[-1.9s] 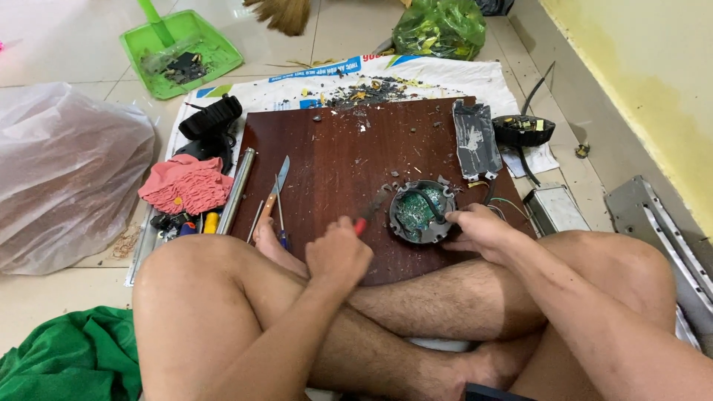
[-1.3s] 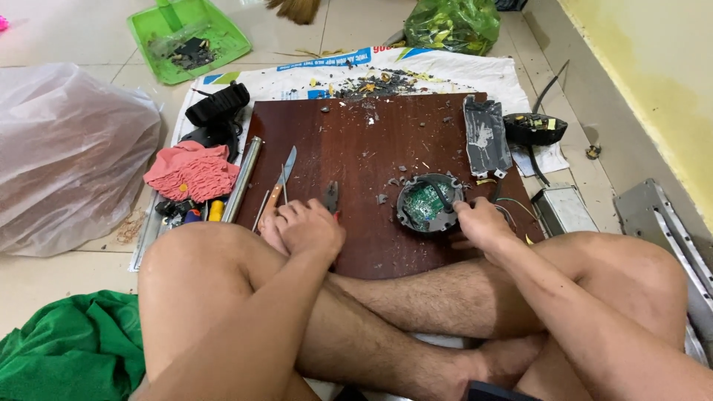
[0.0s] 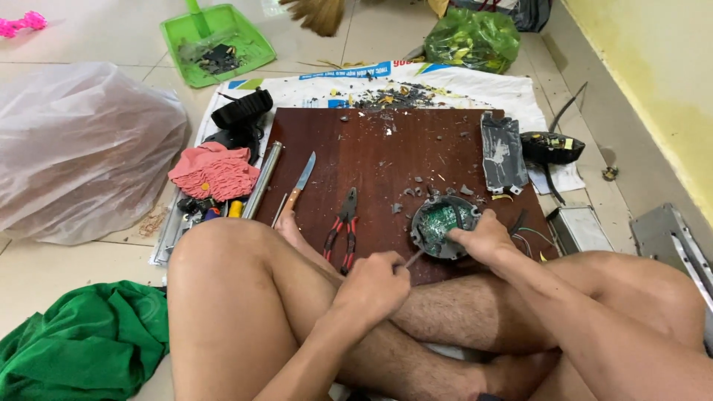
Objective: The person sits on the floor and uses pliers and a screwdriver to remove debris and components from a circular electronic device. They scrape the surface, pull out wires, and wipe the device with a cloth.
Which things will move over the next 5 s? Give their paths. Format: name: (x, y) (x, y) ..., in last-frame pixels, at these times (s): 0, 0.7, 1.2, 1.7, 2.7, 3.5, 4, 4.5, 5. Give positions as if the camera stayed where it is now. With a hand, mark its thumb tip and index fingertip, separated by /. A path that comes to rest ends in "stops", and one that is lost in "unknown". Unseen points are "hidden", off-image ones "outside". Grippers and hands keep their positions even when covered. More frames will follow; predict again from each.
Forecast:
round housing with green circuit board: (444, 227) (444, 224) (446, 218) (456, 212) (450, 222) (459, 218) stops
long screwdriver with dark blue handle: (405, 264) (408, 265) (425, 265) (439, 264) (421, 269) (448, 268) (441, 264) (435, 258) (440, 253)
left hand: (398, 271)/(405, 265) (396, 272)/(407, 274) (456, 277)/(451, 274) (444, 312)/(439, 288) (412, 295)/(416, 295) (454, 290)/(449, 277) (437, 277)/(444, 269) (430, 266)/(438, 262) (438, 278)/(440, 272)
right hand: (446, 234)/(478, 223) (446, 231)/(479, 221) (450, 233)/(479, 223) (460, 226)/(485, 226) (454, 229)/(474, 217) (469, 228)/(487, 212) (469, 218)/(491, 210) (465, 219)/(493, 204) (465, 224)/(490, 210)

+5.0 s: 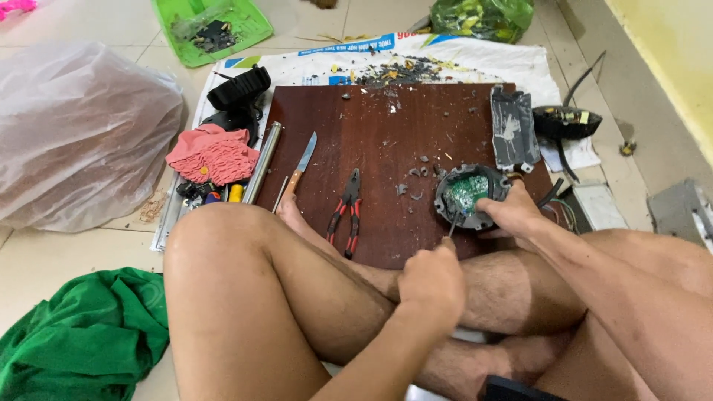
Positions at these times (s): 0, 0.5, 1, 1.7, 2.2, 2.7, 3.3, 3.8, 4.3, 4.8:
long screwdriver with dark blue handle: (448, 238) (435, 245) (436, 248) (433, 252) (433, 253) (432, 254) (439, 247) (445, 246) (451, 244) (457, 248)
left hand: (445, 263)/(446, 257) (431, 253)/(432, 242) (428, 253)/(430, 244) (422, 257)/(433, 250) (421, 256)/(432, 249) (423, 257)/(433, 250) (430, 260)/(436, 254) (459, 283)/(448, 232) (444, 264)/(447, 259) (456, 270)/(471, 257)

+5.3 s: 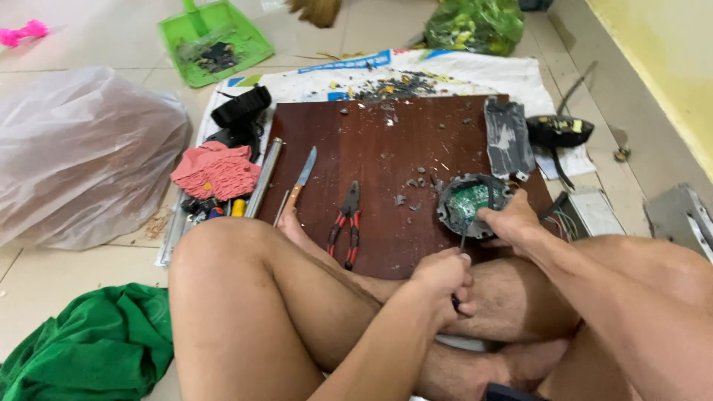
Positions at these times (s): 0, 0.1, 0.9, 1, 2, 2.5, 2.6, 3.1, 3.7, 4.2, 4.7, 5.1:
round housing with green circuit board: (474, 206) (474, 209) (476, 206) (477, 207) (468, 186) (495, 188) (505, 182) (518, 183) (513, 190) (510, 188) (505, 194) (512, 186)
long screwdriver with dark blue handle: (460, 254) (459, 255) (457, 239) (454, 241) (420, 235) (426, 249) (420, 246) (380, 236) (384, 244) stops
pink cloth: (215, 172) (215, 172) (215, 172) (215, 172) (215, 172) (215, 172) (215, 172) (215, 172) (215, 172) (228, 154) (198, 179) (257, 144)
left hand: (465, 260)/(466, 255) (461, 261)/(460, 256) (442, 268)/(448, 263) (439, 267)/(445, 255) (415, 254)/(418, 244) (421, 262)/(423, 253) (417, 262)/(417, 255) (357, 217)/(353, 220) (251, 173)/(252, 182) (271, 141)/(254, 137) (236, 166)/(232, 182) (324, 132)/(305, 103)
right hand: (476, 215)/(511, 201) (476, 215)/(509, 201) (480, 215)/(513, 203) (482, 214)/(514, 202) (490, 206)/(483, 165) (502, 199)/(522, 161) (507, 198)/(535, 162) (518, 192)/(561, 178) (513, 198)/(551, 185) (510, 199)/(548, 186) (506, 200)/(545, 188) (513, 196)/(551, 190)

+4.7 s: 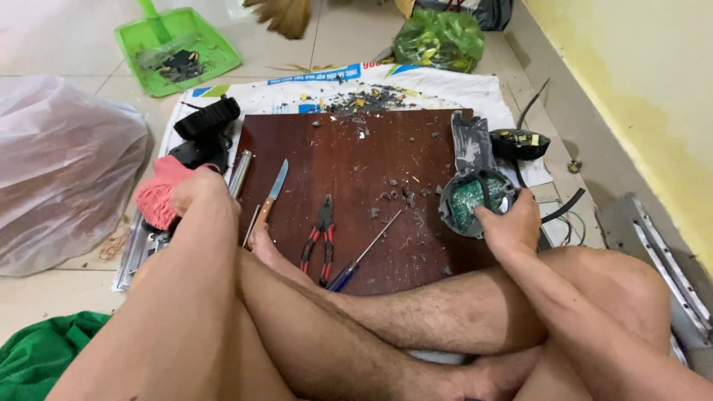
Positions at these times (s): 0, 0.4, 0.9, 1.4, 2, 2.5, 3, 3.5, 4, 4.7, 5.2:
round housing with green circuit board: (477, 203) (483, 194) (497, 190) (489, 186) (326, 187) (313, 178) (319, 183) (309, 187) (311, 184) (325, 182) (404, 235)
long screwdriver with dark blue handle: (361, 256) (361, 256) (395, 220) (337, 199) (325, 244) stops
pink cloth: (165, 192) (229, 157) (438, 240) (438, 240) (435, 228) (444, 120) (425, 222) (399, 273) (408, 119) (463, 173) (521, 212)
left hand: (207, 176)/(202, 193) (300, 143)/(280, 114) (386, 229)/(376, 215) (358, 221)/(332, 215) (305, 196)/(294, 211) (301, 192)/(313, 198) (305, 195)/(313, 206) (295, 198)/(304, 208) (298, 196)/(310, 206) (310, 197)/(322, 205) (392, 233)/(366, 228)
right hand: (478, 209)/(513, 197) (485, 204)/(519, 198) (496, 196)/(529, 200) (485, 182)/(506, 189) (423, 275)/(436, 220) (462, 141)/(458, 136) (424, 224)/(433, 223) (413, 268)/(415, 269) (422, 128)/(429, 117) (485, 169)/(488, 159) (418, 217)/(427, 222)

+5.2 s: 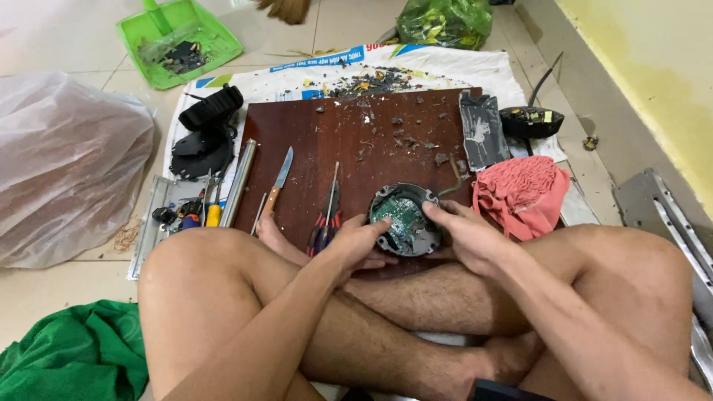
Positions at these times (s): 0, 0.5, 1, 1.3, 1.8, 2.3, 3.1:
round housing with green circuit board: (407, 221) (417, 219) (438, 215) (431, 217) (436, 217) (436, 217) (429, 220)
long screwdriver with dark blue handle: (329, 214) (329, 214) (328, 203) (331, 209) (393, 242) (514, 289) (432, 297)
left hand: (394, 219)/(368, 216) (384, 237)/(370, 224) (331, 218)/(323, 220) (334, 232)/(326, 225) (383, 251)/(383, 234) (389, 283)/(396, 269) (385, 280)/(397, 271)
right hand: (419, 202)/(430, 207) (428, 222)/(435, 203) (444, 218)/(461, 196) (442, 212)/(456, 190) (441, 220)/(454, 198) (446, 218)/(462, 191) (437, 216)/(450, 194)

